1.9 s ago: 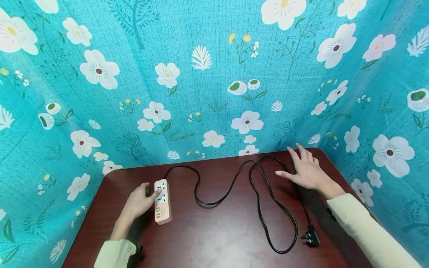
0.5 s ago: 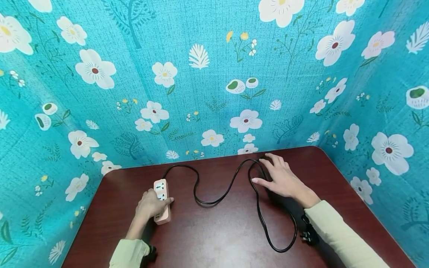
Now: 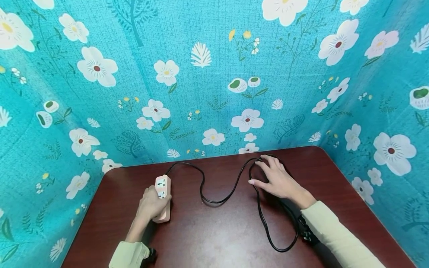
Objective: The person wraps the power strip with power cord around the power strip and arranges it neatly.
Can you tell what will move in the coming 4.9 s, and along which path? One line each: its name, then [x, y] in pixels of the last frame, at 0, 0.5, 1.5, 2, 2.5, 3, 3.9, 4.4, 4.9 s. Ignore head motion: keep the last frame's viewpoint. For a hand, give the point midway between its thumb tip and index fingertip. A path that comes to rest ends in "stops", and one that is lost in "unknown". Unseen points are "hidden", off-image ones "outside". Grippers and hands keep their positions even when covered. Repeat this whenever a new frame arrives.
pink power strip with black cord: [163, 197] [167, 190] [185, 189] [195, 191] [197, 196] [194, 196] [191, 192] stops
left hand: [166, 195] [170, 185] [193, 185] [203, 188] [205, 194] [201, 192] [199, 190] stops
right hand: [256, 172] [253, 173] [242, 162] [236, 154] [236, 157] [235, 162] [227, 177] [224, 185] [218, 197]

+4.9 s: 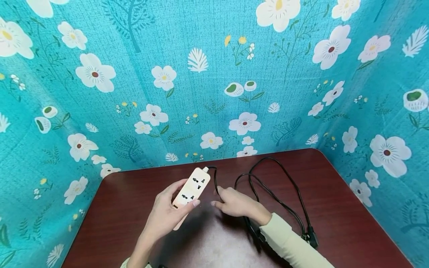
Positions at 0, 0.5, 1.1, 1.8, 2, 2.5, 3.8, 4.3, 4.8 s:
pink power strip with black cord: [190, 194] [190, 192] [193, 194] [194, 196] [195, 196] [195, 200] [196, 214] [197, 214] [201, 217]
left hand: [199, 191] [197, 189] [200, 192] [199, 194] [198, 195] [200, 199] [203, 218] [204, 221] [207, 222]
right hand: [217, 200] [216, 211] [217, 218] [216, 222] [215, 222] [215, 223] [214, 225] [215, 224] [221, 222]

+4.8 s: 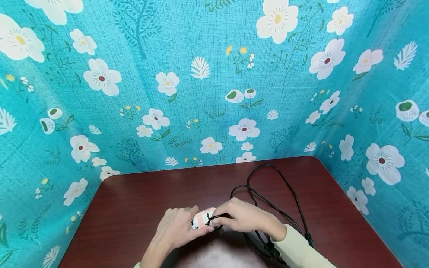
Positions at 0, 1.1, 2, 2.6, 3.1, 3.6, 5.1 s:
pink power strip with black cord: [199, 220] [195, 216] [201, 219] [205, 221] [205, 222] [204, 218] [203, 210]
left hand: [205, 226] [199, 221] [205, 224] [210, 226] [211, 227] [211, 224] [210, 215]
right hand: [219, 226] [242, 213] [232, 192] [231, 188] [228, 189] [226, 191] [223, 207]

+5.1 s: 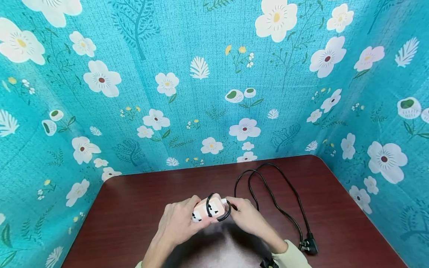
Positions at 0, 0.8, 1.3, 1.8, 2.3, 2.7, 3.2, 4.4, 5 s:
pink power strip with black cord: [204, 210] [202, 206] [198, 203] [189, 195] [189, 195] [194, 197] [201, 208] [213, 228] [213, 230]
left hand: [211, 215] [209, 210] [204, 206] [195, 198] [194, 198] [199, 202] [206, 210] [222, 224] [221, 225]
right hand: [224, 207] [223, 214] [222, 216] [227, 210] [222, 218] [220, 221] [223, 226] stops

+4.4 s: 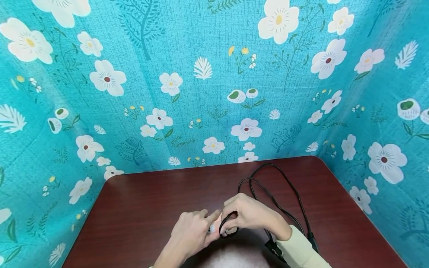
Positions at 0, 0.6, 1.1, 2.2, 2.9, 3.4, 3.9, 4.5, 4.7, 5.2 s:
pink power strip with black cord: [214, 226] [215, 228] [214, 228] [215, 226] [209, 214] [207, 209] [205, 205] [205, 201] [204, 201] [201, 209]
left hand: [224, 222] [223, 223] [220, 226] [222, 226] [217, 215] [214, 208] [211, 203] [211, 199] [211, 200] [209, 208]
right hand: [226, 229] [226, 226] [225, 221] [226, 205] [225, 204] [226, 206] [224, 212] [223, 214] [223, 216] [223, 219]

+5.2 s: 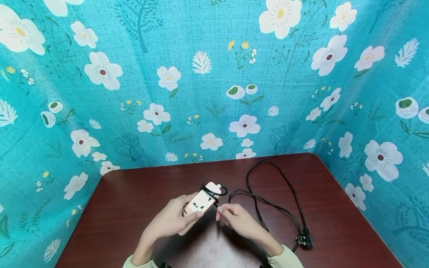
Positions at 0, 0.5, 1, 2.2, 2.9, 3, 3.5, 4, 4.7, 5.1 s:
pink power strip with black cord: [198, 205] [199, 196] [200, 190] [183, 177] [184, 180] [185, 180] [187, 182] [194, 186] [198, 195] [202, 200]
left hand: [206, 204] [199, 197] [200, 191] [182, 177] [183, 178] [185, 178] [187, 181] [194, 186] [200, 195] [204, 199]
right hand: [220, 215] [219, 212] [221, 199] [230, 216] [231, 213] [230, 209] [231, 204] [231, 200] [232, 194] [232, 193]

